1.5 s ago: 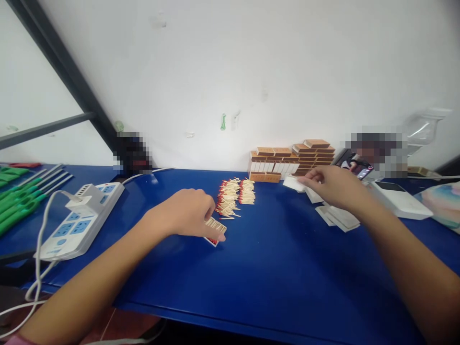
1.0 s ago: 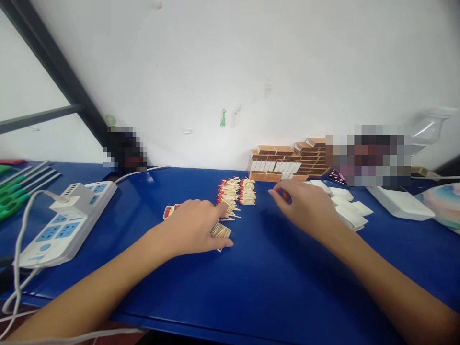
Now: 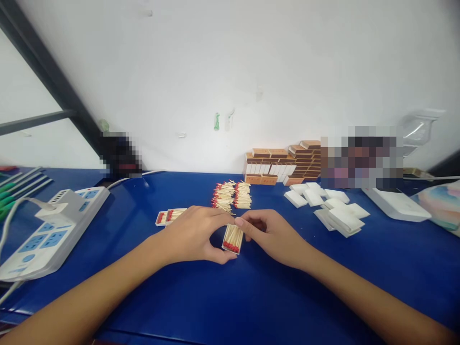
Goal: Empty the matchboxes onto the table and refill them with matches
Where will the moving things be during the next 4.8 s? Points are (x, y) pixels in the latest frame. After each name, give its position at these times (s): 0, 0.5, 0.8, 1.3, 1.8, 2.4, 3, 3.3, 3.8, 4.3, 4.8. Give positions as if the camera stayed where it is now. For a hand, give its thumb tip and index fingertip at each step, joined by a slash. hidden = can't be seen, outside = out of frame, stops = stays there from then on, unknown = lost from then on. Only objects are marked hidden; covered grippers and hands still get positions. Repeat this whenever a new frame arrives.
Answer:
white matchbox tray: (233, 238) (240, 217) (240, 217) (243, 221) (250, 207) (245, 199) (244, 201) (240, 204) (278, 178) (290, 188) (290, 188)
left hand: (231, 251)/(238, 228) (236, 233)/(240, 207) (238, 230)/(235, 214) (233, 228)/(240, 217) (239, 238)/(244, 228) (244, 244)/(243, 219) (244, 244)/(244, 219) (244, 243)/(243, 220) (208, 206)/(198, 203) (199, 254)/(193, 229) (208, 250)/(200, 219)
right hand: (233, 220)/(244, 238) (241, 210)/(247, 228) (241, 208)/(243, 225) (243, 211)/(248, 224) (250, 200)/(258, 215) (248, 201)/(249, 202) (253, 207)/(251, 202) (252, 211)/(246, 206) (286, 177)/(290, 181) (300, 184)/(305, 190) (282, 189)/(287, 196)

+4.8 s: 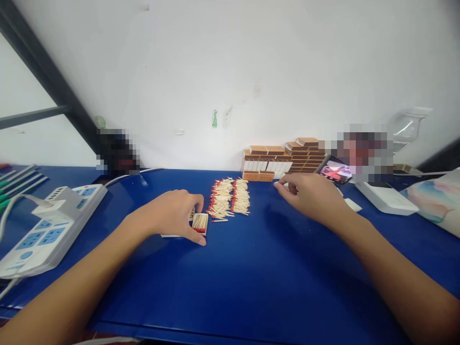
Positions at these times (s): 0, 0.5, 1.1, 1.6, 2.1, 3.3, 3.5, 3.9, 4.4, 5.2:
white matchbox tray: (200, 223) (220, 237) (227, 241) (233, 216) (235, 216) (242, 201) (241, 197) (242, 185) (239, 189) (259, 174)
left hand: (207, 244)/(198, 215) (223, 261)/(220, 233) (228, 266)/(237, 236) (231, 231)/(233, 214) (231, 227)/(234, 215) (235, 239)/(233, 230) (241, 241)/(238, 225) (242, 240)/(237, 222) (242, 239)/(238, 221) (210, 194)/(203, 188)
right hand: (278, 184)/(283, 191) (237, 209)/(248, 229) (226, 231)/(231, 245) (234, 213)/(239, 228) (238, 207)/(250, 222) (244, 195)/(253, 206) (241, 194)/(248, 200) (247, 188)/(247, 191) (249, 192)/(245, 188) (271, 182)/(266, 174)

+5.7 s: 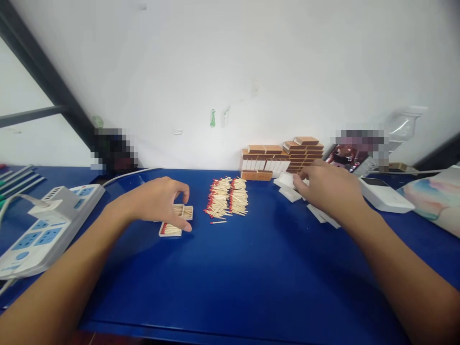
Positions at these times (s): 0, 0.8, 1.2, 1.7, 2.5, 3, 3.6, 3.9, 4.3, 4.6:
white matchbox tray: (177, 210) (176, 209) (182, 205) (225, 230) (236, 225) (238, 220) (242, 210) (240, 212) (238, 216) (242, 204)
left hand: (192, 226)/(183, 206) (181, 215)/(178, 206) (186, 209)/(184, 207) (231, 232)/(229, 227) (235, 237)/(234, 220) (237, 239)/(241, 205) (233, 228)/(233, 223) (232, 228)/(236, 223) (231, 226)/(238, 221) (233, 226)/(238, 206)
right hand: (298, 174)/(304, 184) (284, 181)/(288, 183) (277, 184)/(280, 190) (230, 224)/(238, 235) (240, 220)/(247, 233) (240, 215)/(250, 228) (244, 204)/(251, 215) (243, 206)/(248, 216) (242, 211)/(248, 224) (246, 200)/(250, 210)

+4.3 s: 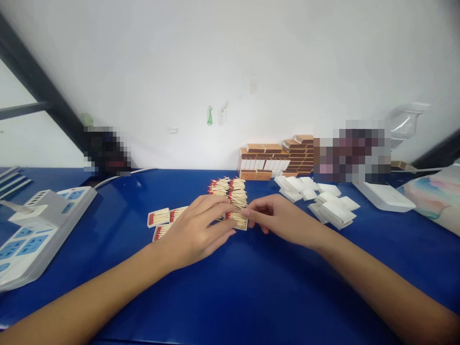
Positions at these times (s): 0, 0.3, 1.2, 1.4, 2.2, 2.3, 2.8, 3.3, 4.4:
white matchbox tray: (237, 219) (241, 206) (235, 203) (233, 205) (259, 186) (268, 184) (272, 192) stops
white matchbox tray: (178, 213) (178, 213) (178, 213) (178, 213) (176, 215) (176, 216) (175, 217) (219, 238) (237, 191)
left hand: (230, 229)/(237, 224) (232, 228)/(237, 207) (237, 221)/(239, 193) (237, 221)/(238, 192) (223, 214)/(213, 191) (206, 218)/(193, 208) (181, 221)/(177, 215) (219, 238)/(215, 235) (235, 222)/(233, 184)
right hand: (241, 213)/(247, 225) (245, 200)/(249, 210) (245, 207)/(243, 205) (249, 207)/(240, 205) (273, 180)/(276, 186) (282, 178)/(287, 185) (286, 176)/(290, 183) (222, 230)/(227, 237) (243, 195)/(243, 191)

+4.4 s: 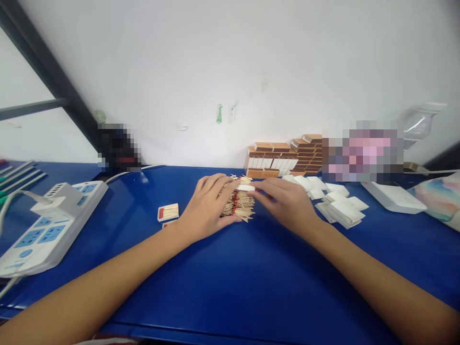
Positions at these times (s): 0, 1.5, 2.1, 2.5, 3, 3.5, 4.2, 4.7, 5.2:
white matchbox tray: (169, 224) (169, 224) (169, 224) (170, 232) (217, 231) (233, 229) (244, 211) (241, 208) (238, 210)
left hand: (242, 219)/(242, 182) (235, 199)/(235, 200) (217, 210)/(215, 207) (177, 237)/(175, 225) (216, 236)/(214, 233) (240, 241)/(247, 215) (249, 242)/(251, 186) (244, 227)/(243, 183) (244, 226)/(242, 185)
right hand: (251, 192)/(250, 189) (245, 196)/(240, 202) (243, 196)/(243, 203) (246, 194)/(246, 193) (228, 227)/(237, 241) (234, 221)/(234, 228) (247, 206)/(251, 214) (249, 210)/(250, 212) (251, 210)/(248, 209)

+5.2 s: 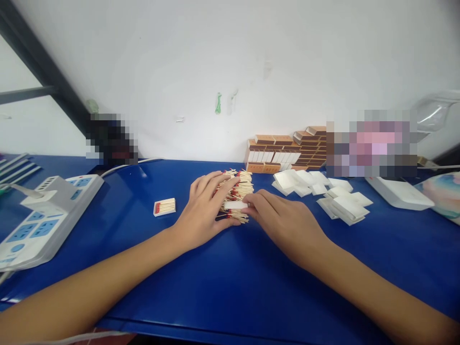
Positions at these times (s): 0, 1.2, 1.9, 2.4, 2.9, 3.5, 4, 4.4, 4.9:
white matchbox tray: (236, 205) (283, 174) (283, 174) (283, 174) (283, 174) (283, 174) (283, 174) hidden hidden
white matchbox tray: (165, 207) (164, 208) (218, 216) (221, 211) (219, 202) (217, 199) (218, 202) (245, 187) (265, 182)
left hand: (242, 222)/(241, 179) (171, 205)/(161, 190) (220, 223)/(222, 212) (222, 232)/(235, 187) (222, 226)/(231, 173) (221, 220)/(228, 172) (220, 224)/(225, 177) (220, 223)/(222, 185) (225, 227)/(227, 189)
right hand: (249, 205)/(247, 204) (308, 161)/(310, 167) (249, 194)/(254, 210) (224, 204)/(235, 219) (224, 198)/(227, 203) (226, 204)/(226, 203) (228, 209)/(224, 204) (255, 184)/(257, 192) (285, 175)/(291, 180)

